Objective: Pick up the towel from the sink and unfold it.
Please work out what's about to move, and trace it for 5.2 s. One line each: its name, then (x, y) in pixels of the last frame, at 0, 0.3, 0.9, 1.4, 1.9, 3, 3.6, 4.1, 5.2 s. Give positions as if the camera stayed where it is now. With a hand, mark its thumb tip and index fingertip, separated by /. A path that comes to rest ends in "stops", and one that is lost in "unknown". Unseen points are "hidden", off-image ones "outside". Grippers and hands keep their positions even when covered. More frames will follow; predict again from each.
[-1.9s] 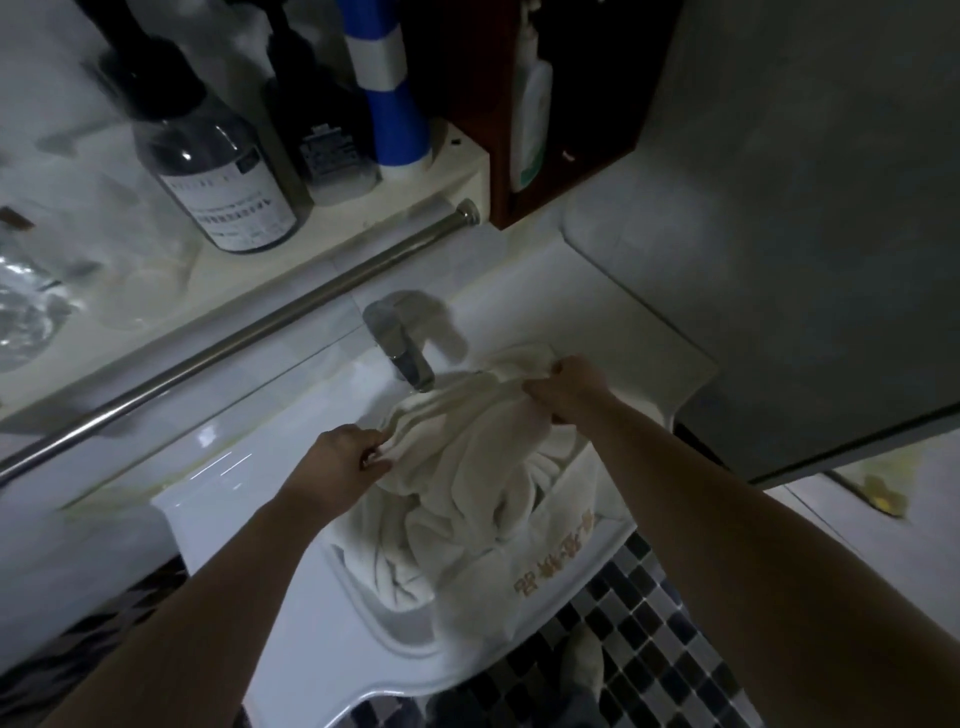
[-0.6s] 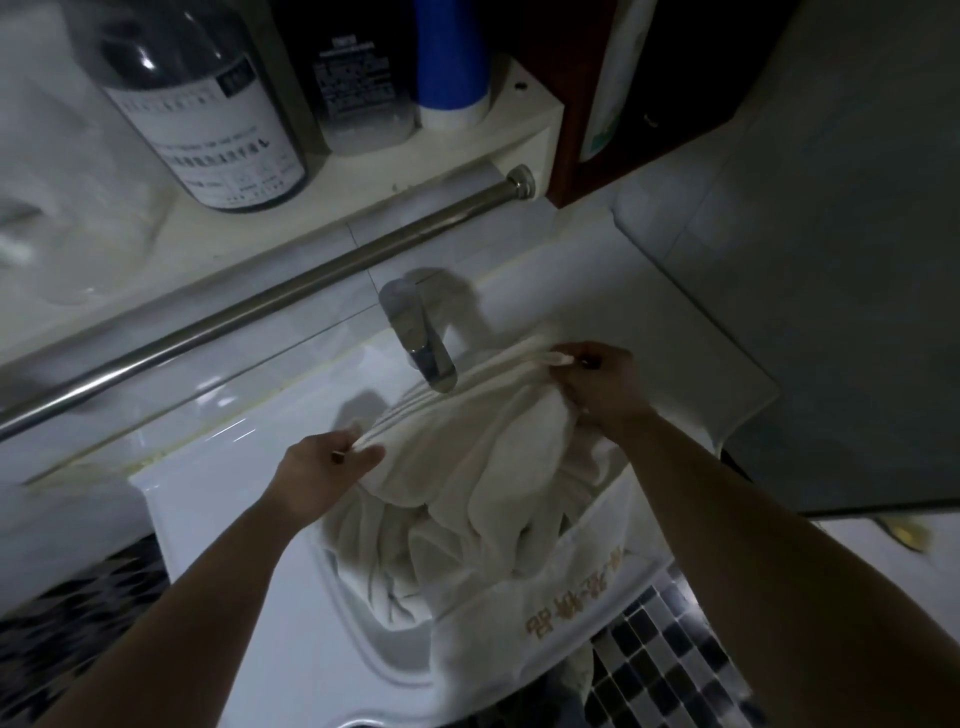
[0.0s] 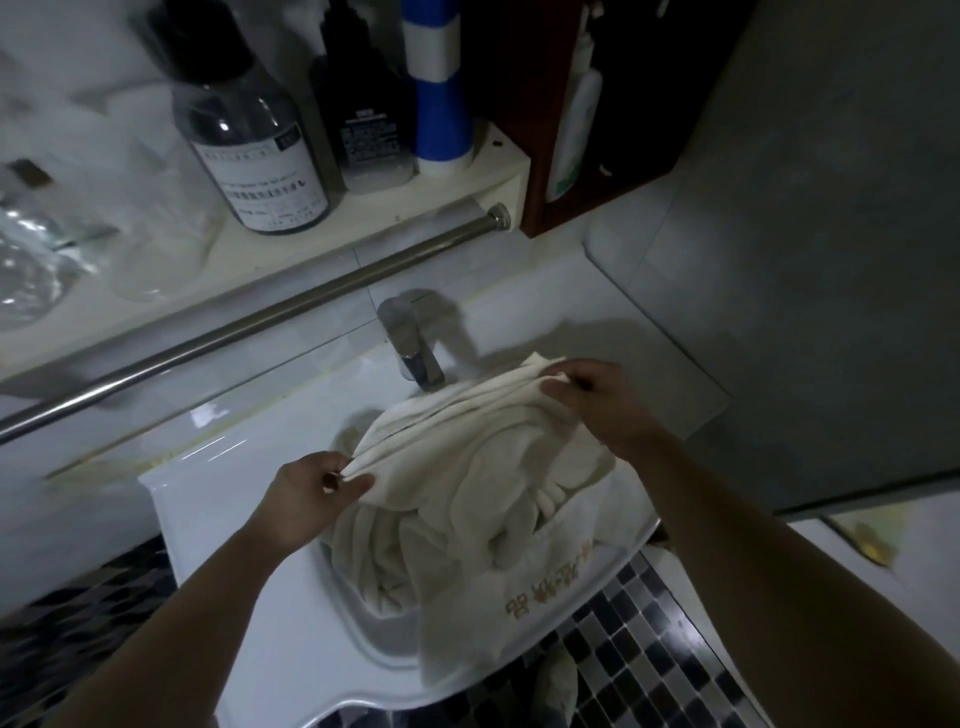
white towel with gold lettering: (483, 488) (492, 490) (527, 507) (533, 535) (549, 521) (559, 529) (569, 493) (589, 423) (753, 128)
left hand: (369, 481)/(351, 488) (360, 466)/(348, 471) (363, 413)/(338, 423) (396, 481)/(369, 459) (395, 425)/(333, 453) (386, 390)/(339, 403) (382, 286)/(342, 259) (325, 88)/(328, 94) unknown
right hand: (544, 381)/(541, 374) (563, 379)/(558, 366) (652, 351)/(659, 346) (672, 400)/(661, 392) (726, 360)/(712, 351) (749, 366)/(744, 347) (795, 300)/(821, 297) outside unknown

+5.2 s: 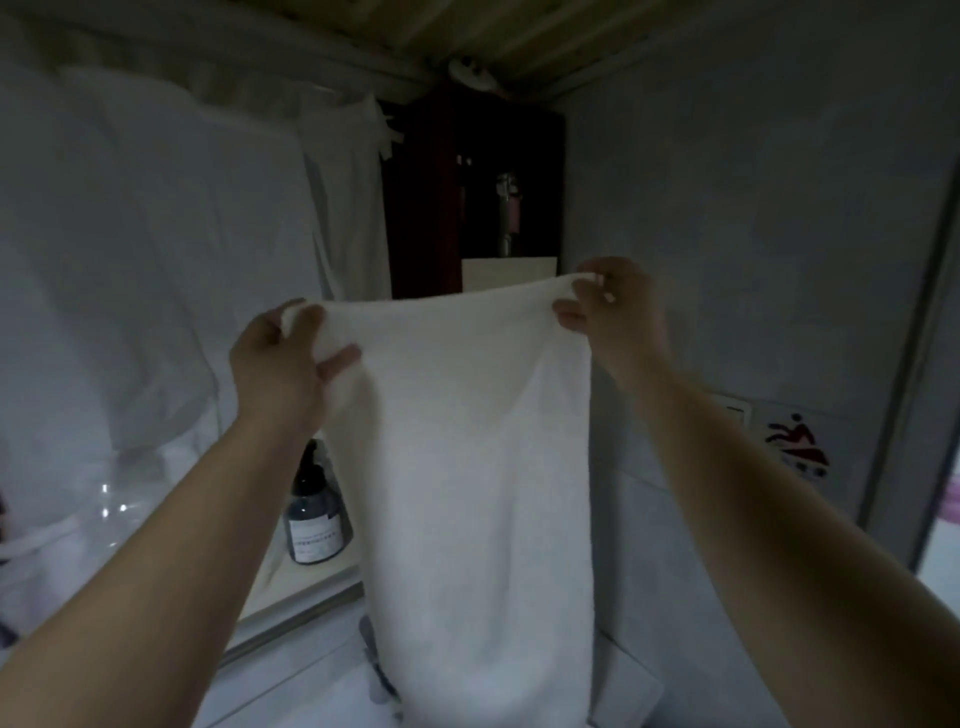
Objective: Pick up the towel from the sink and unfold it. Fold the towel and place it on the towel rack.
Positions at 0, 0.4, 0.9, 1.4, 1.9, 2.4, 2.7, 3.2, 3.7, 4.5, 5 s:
white towel with gold lettering: (473, 510) (473, 522) (449, 527) (419, 546) (285, 525) (190, 537) (226, 568) (282, 696) outside outside outside
left hand: (314, 311)/(311, 308) (312, 303)/(312, 300) (323, 312)/(324, 307) (231, 319)/(228, 315) (35, 243)/(39, 234) outside outside outside outside outside outside
right hand: (579, 286)/(577, 276) (575, 294)/(572, 288) (568, 312)/(562, 307) (517, 302)/(517, 294) (410, 258)/(408, 248) (339, 264)/(336, 254) (362, 323)/(356, 317) (420, 425)/(407, 420) (452, 610)/(442, 616) outside (406, 723)/(408, 713)

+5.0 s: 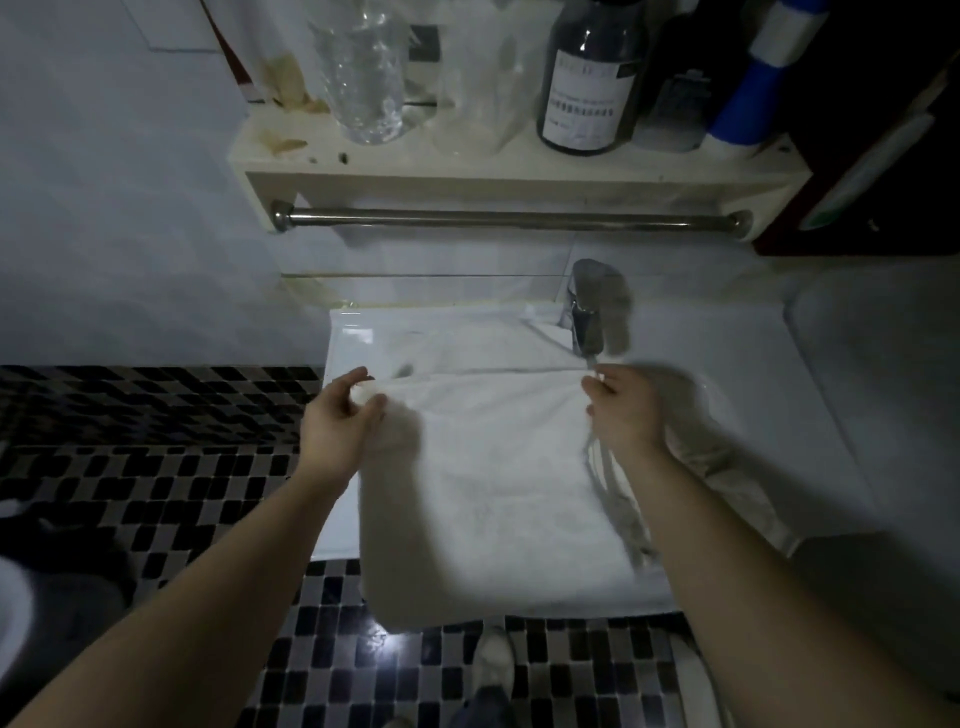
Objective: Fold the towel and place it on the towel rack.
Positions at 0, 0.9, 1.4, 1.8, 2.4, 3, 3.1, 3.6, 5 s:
white towel with gold lettering: (487, 488) (487, 445) (487, 443) (476, 436) (477, 433) (479, 439) (478, 435) (483, 432) (493, 459)
left hand: (378, 396)/(371, 374) (398, 318)/(400, 333) (383, 330)/(378, 326) (426, 368)/(409, 337) (381, 316)/(372, 311) (444, 370)/(418, 336) (452, 372)/(408, 338) (466, 443)/(423, 402) (433, 437)/(408, 401)
right hand: (587, 380)/(591, 372) (585, 336)/(584, 332) (590, 346)/(591, 337) (517, 378)/(499, 357) (533, 312)/(526, 305) (503, 353)/(525, 323) (496, 359)/(512, 325) (522, 434)/(539, 391) (543, 421)/(560, 370)

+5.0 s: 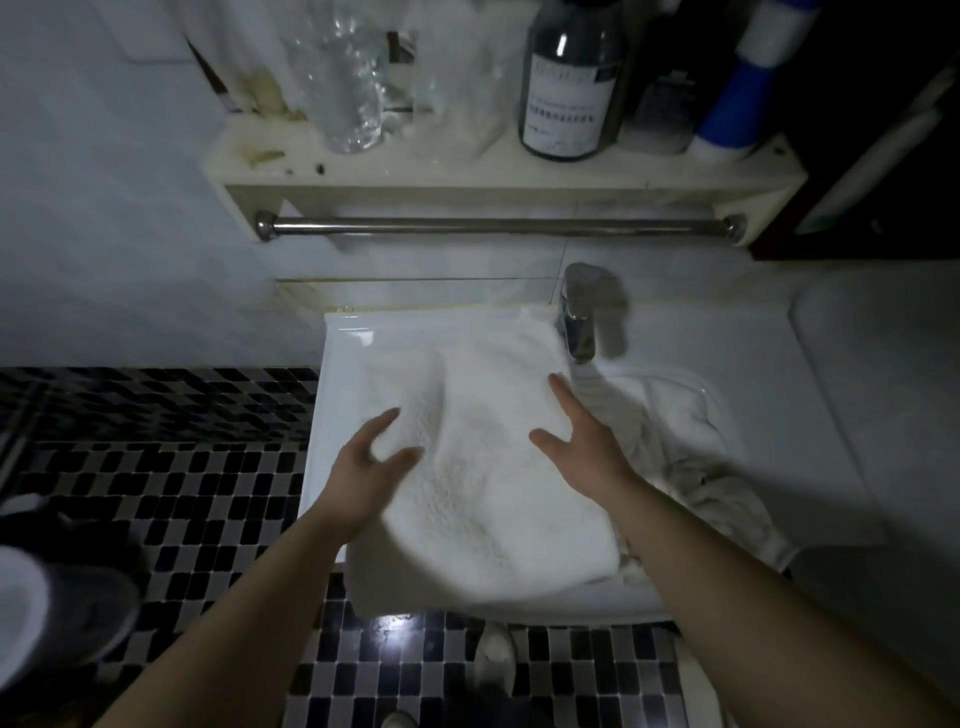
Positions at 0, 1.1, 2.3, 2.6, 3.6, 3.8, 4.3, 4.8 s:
white towel with gold lettering: (480, 465) (629, 596) hidden hidden hidden hidden hidden hidden
left hand: (418, 444)/(396, 406) (604, 439)/(623, 392) unknown
right hand: (532, 427)/(550, 375) outside unknown

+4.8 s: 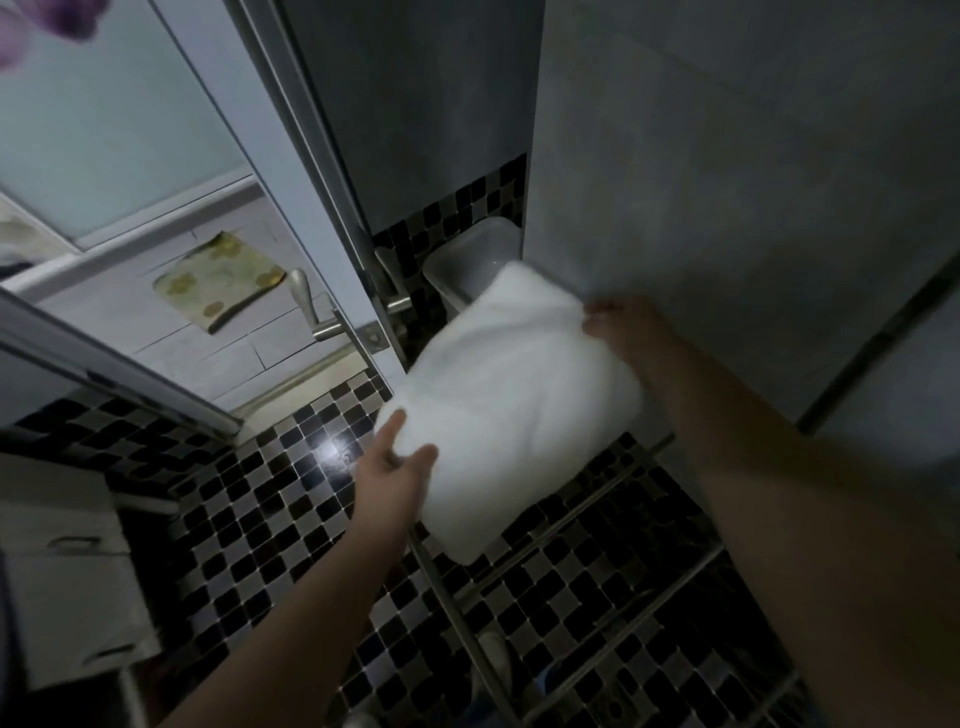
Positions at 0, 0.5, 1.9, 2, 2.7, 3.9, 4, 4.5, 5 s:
white towel with gold lettering: (510, 405) (506, 417) (512, 421) (511, 421) (509, 421) (478, 441) (472, 442) (456, 436) (486, 436)
left hand: (429, 446)/(398, 408) (441, 457)/(400, 426) (474, 473)/(456, 416) (467, 480)/(447, 430) (496, 451)/(477, 409) (439, 490)/(429, 444) (433, 493)/(424, 446) (421, 438)/(426, 426) (432, 434)/(416, 427)
right hand: (581, 323)/(578, 309) (594, 336)/(588, 326) (557, 405)/(538, 374) (571, 400)/(552, 367) (529, 416)/(524, 402) (523, 439)/(500, 382) (534, 434)/(511, 375) (499, 390)/(505, 379) (536, 353)/(561, 342)

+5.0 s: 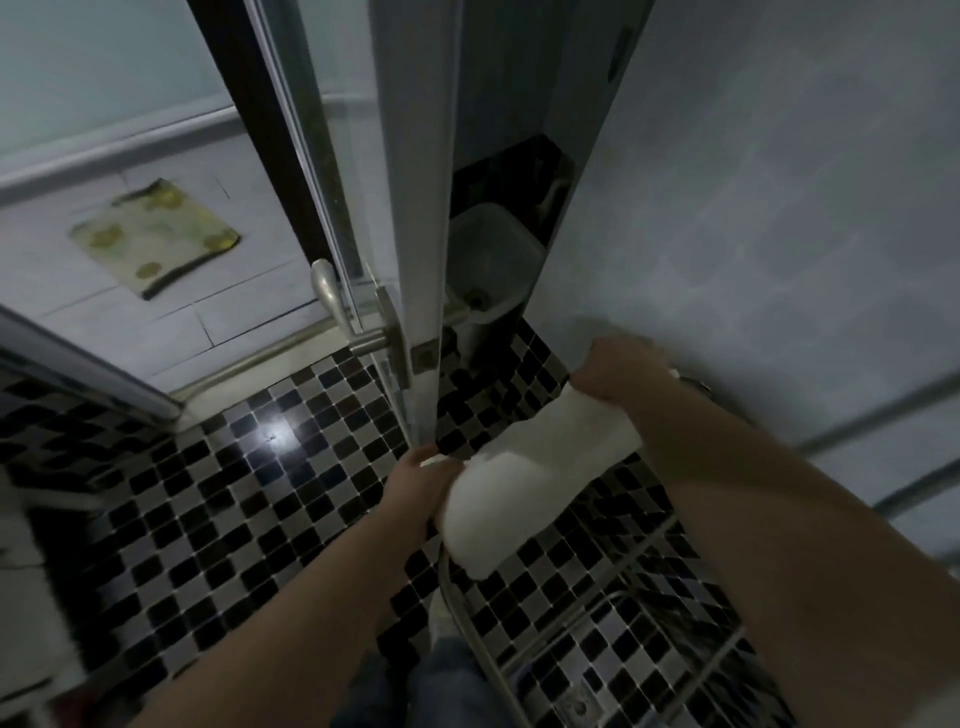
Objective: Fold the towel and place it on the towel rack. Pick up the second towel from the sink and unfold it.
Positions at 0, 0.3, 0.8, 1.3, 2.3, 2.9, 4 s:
white towel with gold lettering: (537, 473) (531, 455) (534, 460) (531, 443) (576, 506) (499, 530) hidden
left hand: (461, 461)/(435, 447) (441, 455)/(421, 433) (438, 459)/(410, 424) (441, 468)/(414, 447) (518, 488)/(477, 409) (178, 549)/(124, 461) outside
right hand: (578, 374)/(599, 360) (589, 358)/(572, 360) (572, 371)/(567, 362) (593, 347)/(584, 330) (529, 409)/(526, 390) (180, 513)/(188, 448) outside

